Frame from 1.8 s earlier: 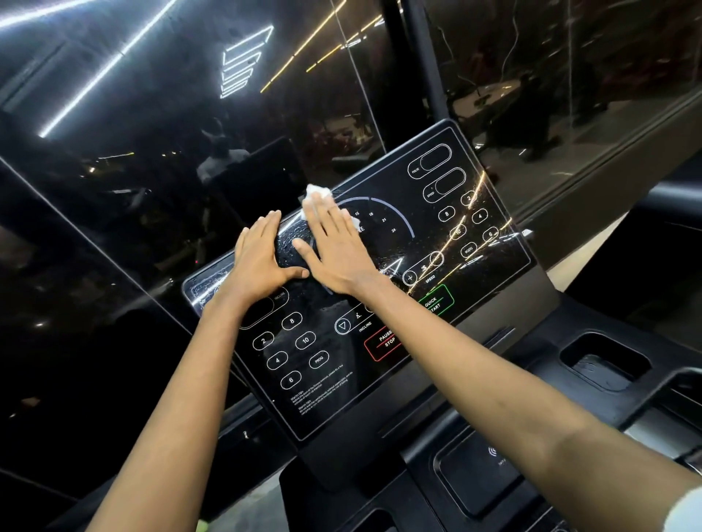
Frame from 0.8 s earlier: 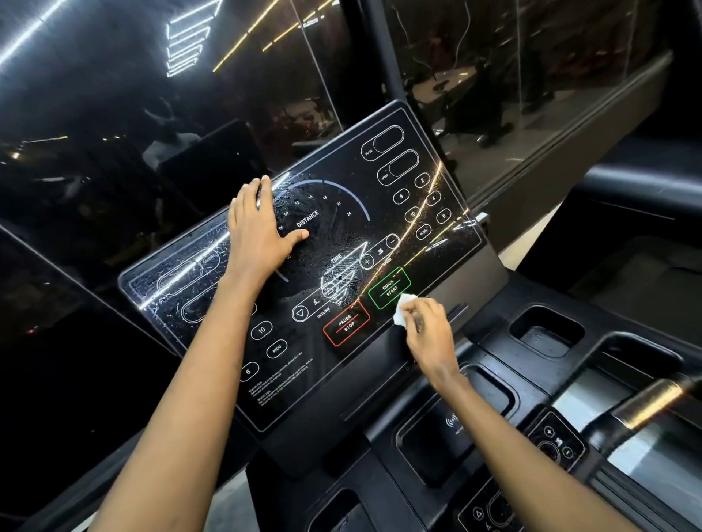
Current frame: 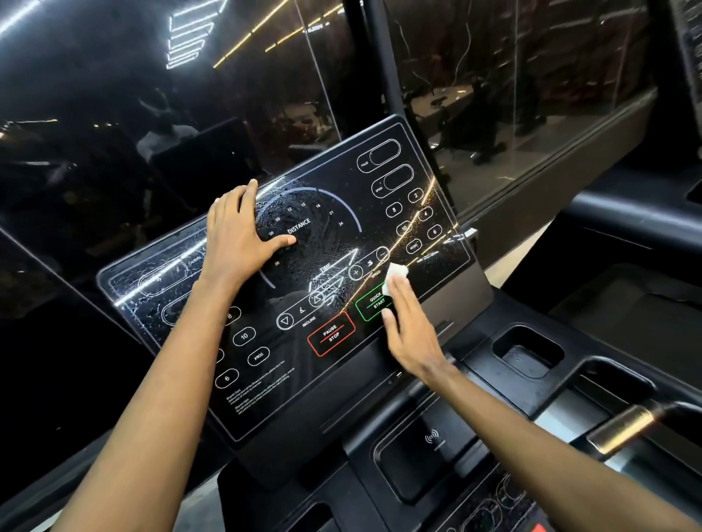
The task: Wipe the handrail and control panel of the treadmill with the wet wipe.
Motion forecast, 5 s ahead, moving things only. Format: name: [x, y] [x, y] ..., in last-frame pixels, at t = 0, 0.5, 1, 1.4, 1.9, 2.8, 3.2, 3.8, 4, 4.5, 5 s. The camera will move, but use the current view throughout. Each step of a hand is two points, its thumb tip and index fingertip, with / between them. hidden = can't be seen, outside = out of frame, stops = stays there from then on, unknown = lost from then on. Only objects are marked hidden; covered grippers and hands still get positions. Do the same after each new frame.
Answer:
white wet wipe: [395, 275] [340, 208] [296, 168] [341, 190] [417, 257] [416, 305] [417, 309] [434, 297] [418, 287] [401, 234] [349, 187]
left hand: [293, 237]/[250, 181] [285, 235]/[249, 183] [274, 228]/[246, 184] [289, 221]/[257, 176] [310, 211]/[279, 168] [314, 206]/[279, 167] [314, 205]/[278, 167] [314, 207]/[280, 168] [312, 207]/[279, 167] stops
right hand: [382, 309]/[389, 279] [321, 248]/[335, 213] [276, 220]/[290, 177] [316, 241]/[337, 203] [382, 285]/[412, 260] [420, 302]/[417, 294] [428, 290]/[426, 285] [437, 297]/[437, 296] [425, 283]/[424, 281] [401, 246]/[398, 235] [354, 195]/[350, 186]

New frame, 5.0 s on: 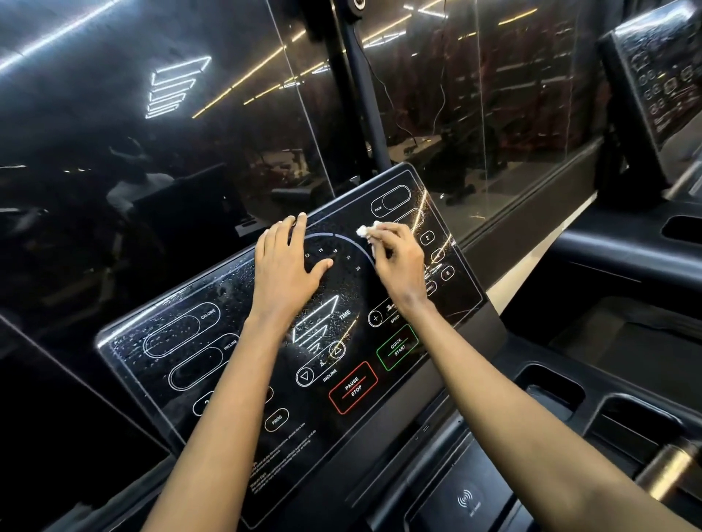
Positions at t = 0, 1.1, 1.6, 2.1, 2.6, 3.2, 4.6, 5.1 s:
white wet wipe: [367, 231] [346, 202] [386, 198] [365, 205] [383, 189] [439, 286] [393, 182] [409, 177]
left hand: [328, 256]/[298, 212] [327, 258]/[298, 212] [332, 250]/[304, 206] [339, 244]/[313, 201] [345, 242]/[324, 197] [365, 229]/[340, 191] [378, 223]/[347, 181] [391, 212]/[361, 176]
right hand: [373, 239]/[368, 231] [354, 221]/[344, 206] [375, 228]/[385, 195] [371, 217]/[365, 212] [388, 204]/[383, 201] [448, 299]/[443, 295] [394, 194]/[388, 191] [412, 187]/[406, 185]

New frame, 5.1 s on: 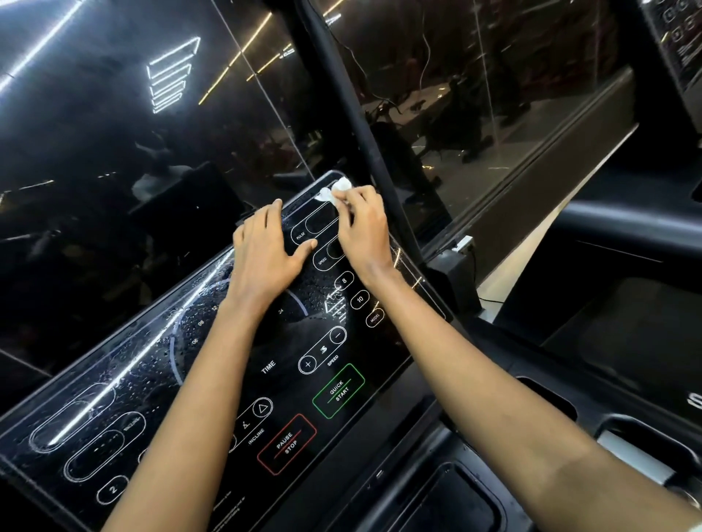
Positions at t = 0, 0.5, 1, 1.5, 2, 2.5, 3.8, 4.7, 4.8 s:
white wet wipe: [333, 191] [386, 249] [425, 314] [437, 326] [413, 386] [363, 447] [358, 512] [533, 457] [617, 443]
left hand: [314, 239]/[275, 199] [329, 239]/[309, 203] [374, 322]/[369, 290] [414, 422]/[392, 381] [387, 465]/[384, 445] outside/[319, 526] outside outside outside/[352, 507]
right hand: [338, 203]/[333, 201] [387, 266]/[381, 259] [427, 327]/[422, 320] [441, 339]/[437, 334] [422, 392]/[418, 389] [380, 442]/[369, 442] [359, 508]/[361, 509] [545, 464]/[534, 458] [599, 455]/[599, 445]

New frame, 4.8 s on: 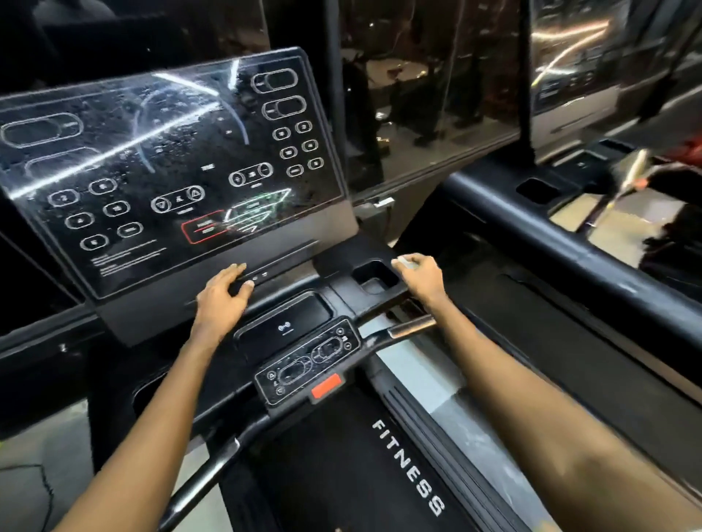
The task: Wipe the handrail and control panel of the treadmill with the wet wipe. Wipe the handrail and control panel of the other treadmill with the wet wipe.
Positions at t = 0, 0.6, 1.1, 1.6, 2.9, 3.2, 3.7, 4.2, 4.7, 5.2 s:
white wet wipe: [405, 261] outside outside outside outside outside outside outside [681, 203] [679, 276]
left hand: [249, 286]/[245, 268] [470, 245]/[473, 215] [653, 257]/[653, 216] outside outside outside outside/[699, 201] outside outside outside
right hand: [394, 263]/[397, 265] [666, 283]/[698, 271] outside outside outside outside outside outside [693, 211]/[668, 204] [685, 270]/[669, 276]

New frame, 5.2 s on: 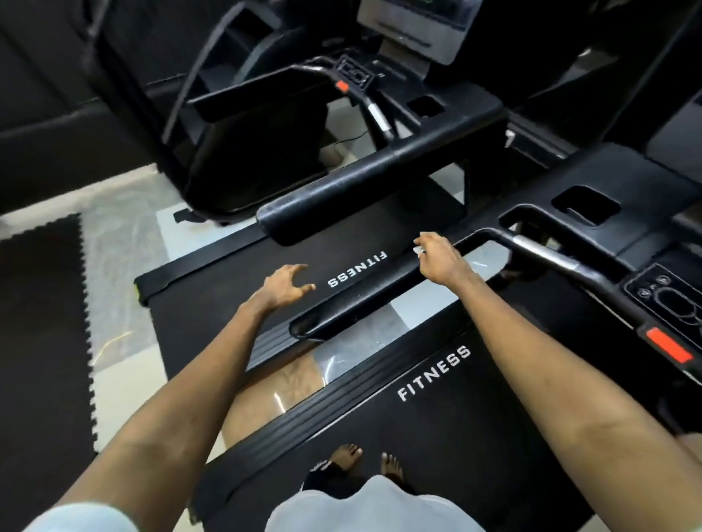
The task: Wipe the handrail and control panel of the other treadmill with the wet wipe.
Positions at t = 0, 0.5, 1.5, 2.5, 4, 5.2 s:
white wet wipe: [419, 250] [335, 305] [299, 314] [300, 315] [289, 306] [333, 285]
left hand: [313, 287]/[304, 269] [300, 333]/[299, 323] [287, 333]/[290, 324] [290, 325]/[293, 318] [282, 321]/[288, 315] [297, 309]/[309, 315]
right hand: [425, 255]/[419, 244] [353, 312]/[334, 298] [305, 314]/[305, 313] [308, 313]/[302, 310] [274, 315]/[298, 314] [332, 288]/[331, 286]

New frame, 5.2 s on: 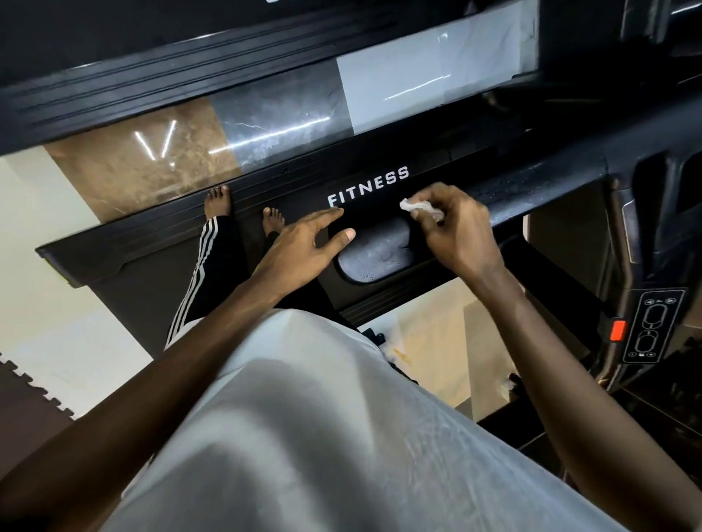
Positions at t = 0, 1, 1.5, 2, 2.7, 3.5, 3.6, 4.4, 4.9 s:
white wet wipe: [420, 208] [423, 198] [429, 185] [461, 170] [457, 215] [434, 261] [410, 269] [386, 256] [425, 255]
left hand: [351, 231]/[342, 212] [353, 223]/[345, 206] [353, 222]/[345, 203] [358, 221]/[346, 207] [376, 244]/[377, 210] [381, 255]/[384, 227] [379, 255]/[383, 226] [391, 278]/[402, 238] [395, 273]/[405, 233]
right hand: [415, 211]/[414, 205] [434, 205]/[424, 198] [392, 200]/[399, 184] [427, 183]/[434, 177] [462, 232]/[464, 209] [437, 262]/[440, 260] [417, 266]/[414, 266] [381, 260]/[386, 254] [412, 260]/[420, 257]

